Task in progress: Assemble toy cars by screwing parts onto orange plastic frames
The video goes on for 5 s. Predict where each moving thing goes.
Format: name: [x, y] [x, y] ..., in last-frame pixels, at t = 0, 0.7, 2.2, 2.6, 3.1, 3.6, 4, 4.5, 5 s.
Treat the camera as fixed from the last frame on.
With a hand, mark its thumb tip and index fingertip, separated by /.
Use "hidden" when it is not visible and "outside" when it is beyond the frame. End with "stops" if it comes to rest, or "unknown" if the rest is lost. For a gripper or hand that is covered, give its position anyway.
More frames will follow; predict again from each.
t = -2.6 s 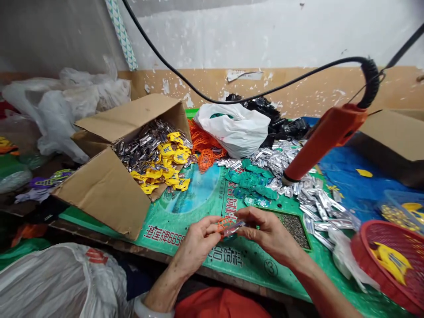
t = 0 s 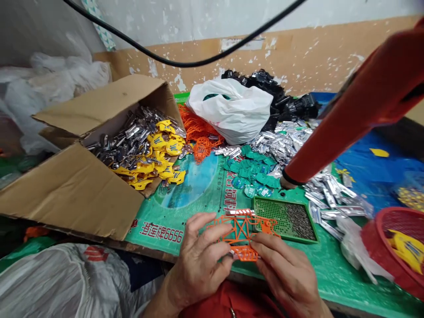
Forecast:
orange plastic toy car frame: [242, 234] [237, 235] [226, 233] [235, 233] [244, 244] [243, 245] [240, 237] [241, 237] [236, 243]
silver toy car side trim: [240, 256] [238, 256] [223, 230] [231, 233] [239, 242] [239, 242] [238, 236] stops
red electric screwdriver: [358, 110] [358, 110] [350, 136] [374, 173] [377, 183] [371, 186] [380, 184] [365, 192] [344, 186]
left hand: [225, 248]/[231, 252] [226, 251]/[232, 256] [228, 228]/[228, 237] [237, 232]/[236, 242] [245, 241]/[242, 254] [247, 241]/[241, 253] [245, 235]/[239, 246] stops
right hand: [260, 252]/[247, 247] [254, 255]/[245, 250] [285, 168]/[290, 173] [292, 191]/[300, 198] [292, 200]/[302, 208] [287, 202]/[302, 204] [294, 200]/[305, 202] [289, 203]/[311, 158] [265, 209]/[285, 163]

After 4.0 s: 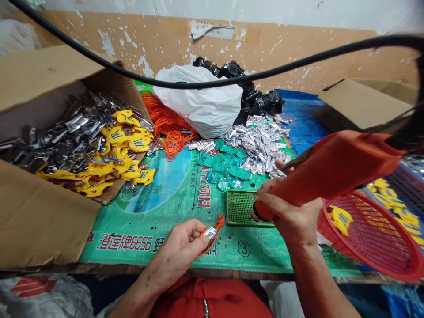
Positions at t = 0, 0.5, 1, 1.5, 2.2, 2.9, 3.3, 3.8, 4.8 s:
orange plastic toy car frame: [212, 235] [213, 235] [208, 242] [208, 243] [206, 247] [212, 230] [212, 230] [212, 229] [216, 220]
red electric screwdriver: [325, 172] [317, 182] [303, 177] [302, 185] [308, 194] [338, 181] [334, 182] [331, 184] [298, 186]
left hand: [216, 233]/[211, 244] [218, 233]/[211, 241] [216, 234]/[209, 241] [213, 237]/[209, 241] [216, 237]/[211, 239] [211, 226]/[210, 236] [211, 226]/[210, 235] [209, 233]/[213, 231] [213, 242]/[213, 215]
right hand: [260, 192]/[268, 193] [250, 200]/[270, 152] [227, 209]/[247, 158] [218, 217]/[227, 183] [215, 230]/[232, 180] [264, 198]/[285, 165] [261, 199]/[281, 168] [261, 201]/[269, 198] [244, 210]/[258, 152]

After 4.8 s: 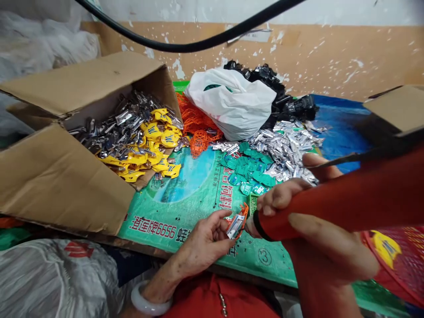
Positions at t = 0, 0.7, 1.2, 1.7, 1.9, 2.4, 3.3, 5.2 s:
orange plastic toy car frame: [240, 221] [239, 219] [241, 219] [239, 219] [237, 216] [235, 229] [214, 216] [178, 221]
silver toy car side trim: [235, 226] [235, 225] [237, 225] [237, 225] [237, 222] [233, 223] hidden [168, 230]
red electric screwdriver: [358, 199] [336, 198] [331, 217] [341, 231] [344, 224] [359, 152] [378, 107] [378, 107]
left hand: [237, 242]/[236, 215] [238, 242]/[239, 227] [240, 240]/[240, 228] [245, 240]/[241, 228] [241, 237]/[239, 221] [233, 229]/[235, 219] [213, 210]/[212, 199] [170, 204]/[174, 200]
right hand: [300, 213]/[312, 159] [264, 216]/[287, 166] [257, 225]/[264, 204] [246, 228]/[260, 204] [257, 225]/[277, 186] [301, 174]/[324, 156] [209, 231]/[216, 216] [193, 191]/[195, 184]

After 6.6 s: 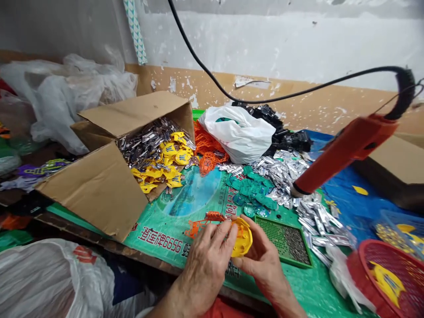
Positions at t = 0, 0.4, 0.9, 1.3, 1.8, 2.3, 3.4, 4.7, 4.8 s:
orange plastic toy car frame: [209, 225] [211, 224] [214, 223] [215, 223] [217, 221] [220, 222] [233, 279] stops
yellow toy car hood: [241, 238] [244, 238] [246, 236] [246, 236] [248, 236] [248, 237] [249, 240] [246, 236] [245, 235]
left hand: [223, 246]/[239, 226] [229, 249]/[239, 229] [233, 250]/[241, 231] [232, 249]/[243, 231] [229, 247]/[243, 233] [230, 256]/[245, 237] [234, 226]/[239, 247] [241, 242]/[242, 238] [242, 243]/[243, 238]
right hand: [234, 263]/[241, 219] [234, 264]/[242, 220] [234, 262]/[242, 220] [234, 262]/[244, 221] [233, 260]/[246, 221] [230, 261]/[245, 221] [243, 228]/[245, 236] [243, 240]/[245, 225] [243, 240]/[245, 225]

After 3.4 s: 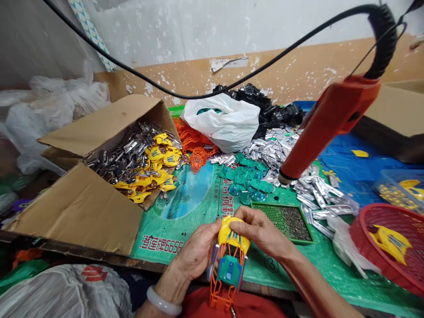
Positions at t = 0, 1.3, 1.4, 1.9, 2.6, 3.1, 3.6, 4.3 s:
red electric screwdriver: [326, 126] [326, 126] [326, 126] [326, 126] [307, 121] [339, 183] [336, 185] [342, 184]
left hand: [225, 220]/[234, 239] [234, 235]/[237, 230] [235, 235]/[238, 229] [235, 234]/[238, 228] [241, 236]/[242, 235] [244, 239]/[243, 240] [245, 238]/[245, 241] [244, 236]/[246, 238]
right hand: [231, 222]/[238, 228] [235, 233]/[239, 216] [235, 232]/[238, 215] [232, 234]/[230, 221] [267, 149]/[277, 135] [286, 193]/[293, 191] stops

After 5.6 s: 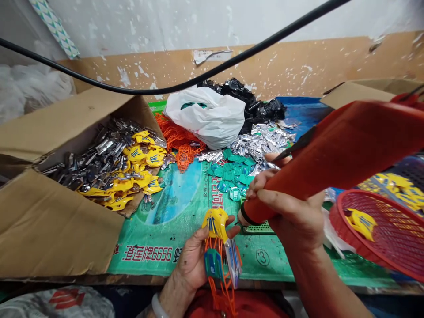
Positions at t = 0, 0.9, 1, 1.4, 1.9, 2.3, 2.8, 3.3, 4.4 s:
silver toy car side trim: [232, 262] [235, 261] [235, 261] [236, 260] [237, 260] [237, 258] [238, 257] [240, 258] hidden
red electric screwdriver: [331, 157] [336, 161] [335, 162] [334, 165] [331, 162] [328, 163] [327, 162] [327, 164] [324, 177]
yellow toy car hood: [216, 223] [220, 222] [220, 223] [221, 223] [222, 224] [221, 222] [221, 222] [223, 223] [227, 228]
left hand: [212, 227]/[228, 219] [217, 226]/[227, 219] [217, 227]/[226, 222] [218, 226]/[228, 223] [218, 227]/[228, 222] [219, 225]/[228, 221] [219, 224]/[229, 221] [221, 225]/[228, 218] [232, 232]/[232, 230]
right hand: [259, 191]/[264, 177] [258, 193]/[271, 187] [257, 192]/[270, 169] [255, 192]/[273, 183] [256, 193]/[271, 166] [256, 193]/[269, 169] [254, 193]/[270, 162] [251, 194]/[267, 161] [256, 194]/[272, 162]

